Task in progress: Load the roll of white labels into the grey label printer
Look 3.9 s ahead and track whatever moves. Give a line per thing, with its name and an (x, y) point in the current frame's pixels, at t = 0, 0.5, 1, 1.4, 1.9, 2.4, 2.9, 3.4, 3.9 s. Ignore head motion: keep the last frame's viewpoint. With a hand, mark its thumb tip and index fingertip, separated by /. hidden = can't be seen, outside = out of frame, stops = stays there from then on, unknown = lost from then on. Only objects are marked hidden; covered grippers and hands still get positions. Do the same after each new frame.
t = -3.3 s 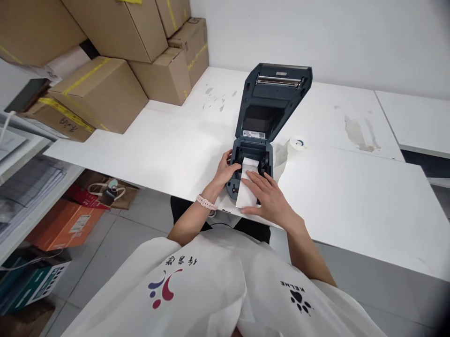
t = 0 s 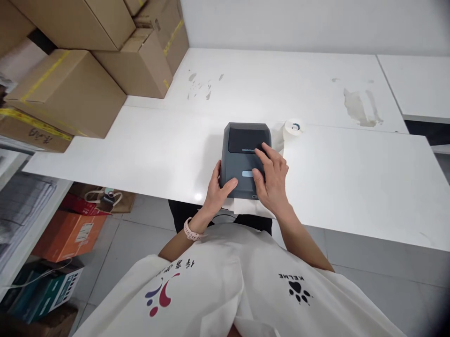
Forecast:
grey label printer: (245, 160) (246, 160) (246, 160) (247, 159) (250, 152) (249, 142) stops
small white label roll: hidden hidden hidden hidden (244, 164) (244, 164) (247, 165) (297, 160) (294, 161)
left hand: (237, 175)/(224, 157) (236, 199)/(230, 213) (222, 194)/(222, 207) (218, 178)/(220, 164) (226, 151)/(222, 133) (236, 160)/(226, 135) (228, 161)/(222, 136) stops
right hand: (256, 168)/(253, 147) (256, 170)/(259, 147) (251, 170)/(251, 151) (251, 170)/(254, 148) (318, 119)/(313, 76) (280, 87)/(266, 76) (245, 168)/(232, 163) (296, 167)/(292, 156) (284, 138)/(288, 121)

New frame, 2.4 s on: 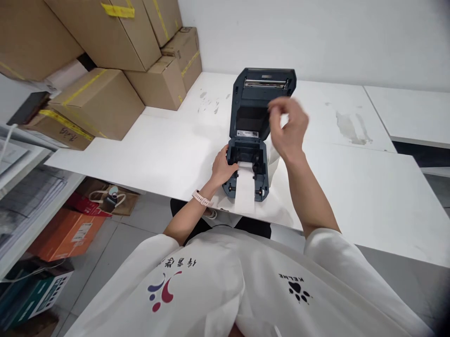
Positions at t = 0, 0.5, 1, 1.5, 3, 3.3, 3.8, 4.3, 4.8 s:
grey label printer: (250, 150) (249, 149) (248, 147) (248, 147) (248, 147) (248, 147) (248, 149) (248, 164) (247, 163)
small white label roll: (245, 168) (248, 169) (293, 168) stops
large white label roll: (288, 142) (288, 142) (288, 142) (289, 142) (245, 158) (244, 158) (245, 160) hidden hidden
left hand: (238, 165)/(230, 143) (230, 166)/(226, 144) (230, 165)/(226, 145) (230, 165)/(227, 144) (232, 165)/(230, 145) (234, 162)/(229, 146) (242, 190)/(223, 169) (232, 172)/(222, 158) (234, 179)/(226, 162)
right hand: (275, 105)/(264, 97) (246, 171)/(234, 167) (292, 174)/(289, 165) (281, 148)/(285, 135) (237, 195)/(232, 180) (238, 199)/(232, 185) (303, 72)/(276, 71) (261, 170)/(268, 145) (256, 179)/(269, 159)

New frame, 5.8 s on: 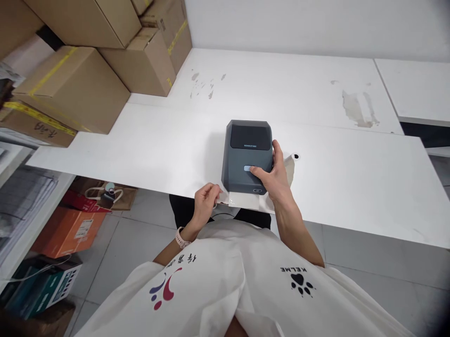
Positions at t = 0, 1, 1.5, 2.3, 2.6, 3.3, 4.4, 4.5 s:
grey label printer: (247, 157) (250, 139) (248, 134) stops
small white label roll: (294, 158) (294, 158) (294, 158) (294, 158) (294, 158) (260, 144) (242, 158) (243, 159)
large white label roll: hidden (246, 151) (244, 149) (297, 120) (290, 128) stops
left hand: (218, 185)/(222, 194) (229, 155)/(226, 137) (226, 157)/(231, 150) (227, 158)/(231, 146) (227, 158)/(230, 145) (229, 157)/(229, 145) (233, 157)/(228, 144) (234, 157)/(227, 144)
right hand: (253, 165)/(276, 139) (292, 100)/(308, 67) (239, 156)/(235, 137) (286, 133)/(294, 111) (284, 135)/(293, 116) (256, 153)/(247, 139) (247, 193)/(236, 186) (248, 193)/(235, 185)

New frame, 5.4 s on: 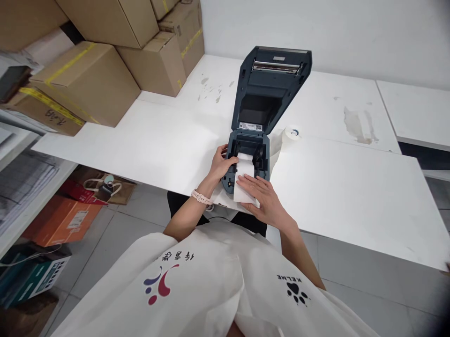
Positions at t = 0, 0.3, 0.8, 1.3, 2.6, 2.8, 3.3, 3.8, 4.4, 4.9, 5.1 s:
grey label printer: (252, 139) (252, 140) (251, 141) (254, 153) (248, 161) (250, 161) (254, 155) (254, 141) (252, 138) stops
small white label roll: (245, 161) (247, 162) (247, 164) (247, 176) (247, 176) (247, 176) (247, 176) (247, 176) (252, 168) (296, 162) (291, 159)
left hand: (238, 158)/(230, 146) (239, 156)/(231, 146) (243, 193)/(225, 168) (212, 173)/(216, 164) (245, 202)/(239, 213) (233, 197)/(228, 210) (221, 165)/(227, 147) (236, 159)/(231, 136) (230, 160)/(228, 134) stops
right hand: (240, 201)/(235, 181) (241, 200)/(234, 184) (305, 125)/(317, 90) (345, 111)/(279, 129) (255, 171)/(265, 148) (253, 169)/(260, 147) (288, 170)/(291, 143) (295, 91)/(323, 48) (251, 171)/(239, 160) (291, 168)/(292, 157) (303, 152)/(310, 139)

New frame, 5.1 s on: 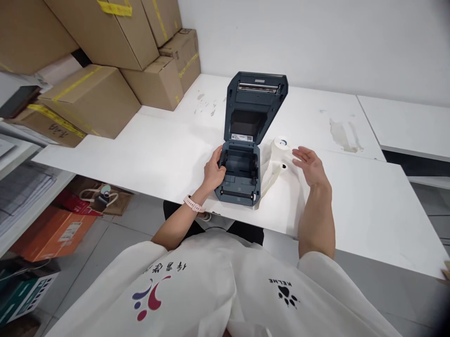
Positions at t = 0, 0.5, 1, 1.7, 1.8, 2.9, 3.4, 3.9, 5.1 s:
grey label printer: (243, 149) (243, 148) (242, 149) (242, 149) (241, 149) (241, 159) (240, 169) stops
large white label roll: (281, 147) (282, 143) (238, 161) stops
left hand: (225, 168)/(222, 145) (224, 169)/(220, 145) (224, 169)/(220, 144) (223, 168)/(222, 147) (224, 167)/(222, 147) (214, 187)/(209, 174) (226, 182)/(214, 165) (226, 188)/(212, 166) (212, 195)/(213, 209)
right hand: (292, 161)/(298, 149) (266, 147)/(262, 136) (233, 171)/(232, 158) (223, 203)/(221, 187) (220, 203)/(222, 186) (319, 120)/(271, 128) (252, 181)/(269, 161) (248, 184)/(257, 167) (244, 178)/(265, 156)

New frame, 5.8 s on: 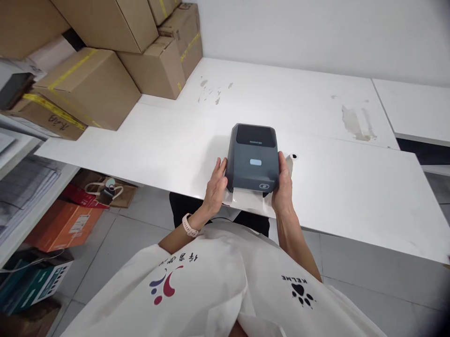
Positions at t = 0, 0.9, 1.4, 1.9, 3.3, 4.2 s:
grey label printer: (253, 159) (252, 138) (254, 136) (252, 140) stops
small white label roll: (292, 158) (292, 158) (292, 158) (292, 158) (244, 159) (246, 161)
large white label roll: (248, 154) (248, 154) (260, 151) (295, 130) (290, 134) (290, 134)
left hand: (225, 174)/(227, 157) (230, 159)/(231, 145) (230, 159)/(231, 145) (231, 160)/(231, 145) (235, 159)/(231, 144) (239, 157)/(232, 143)
right hand: (282, 169)/(280, 151) (261, 130)/(264, 107) (260, 165)/(247, 136) (285, 138)/(293, 120) (250, 170)/(243, 166) (249, 188)/(240, 181)

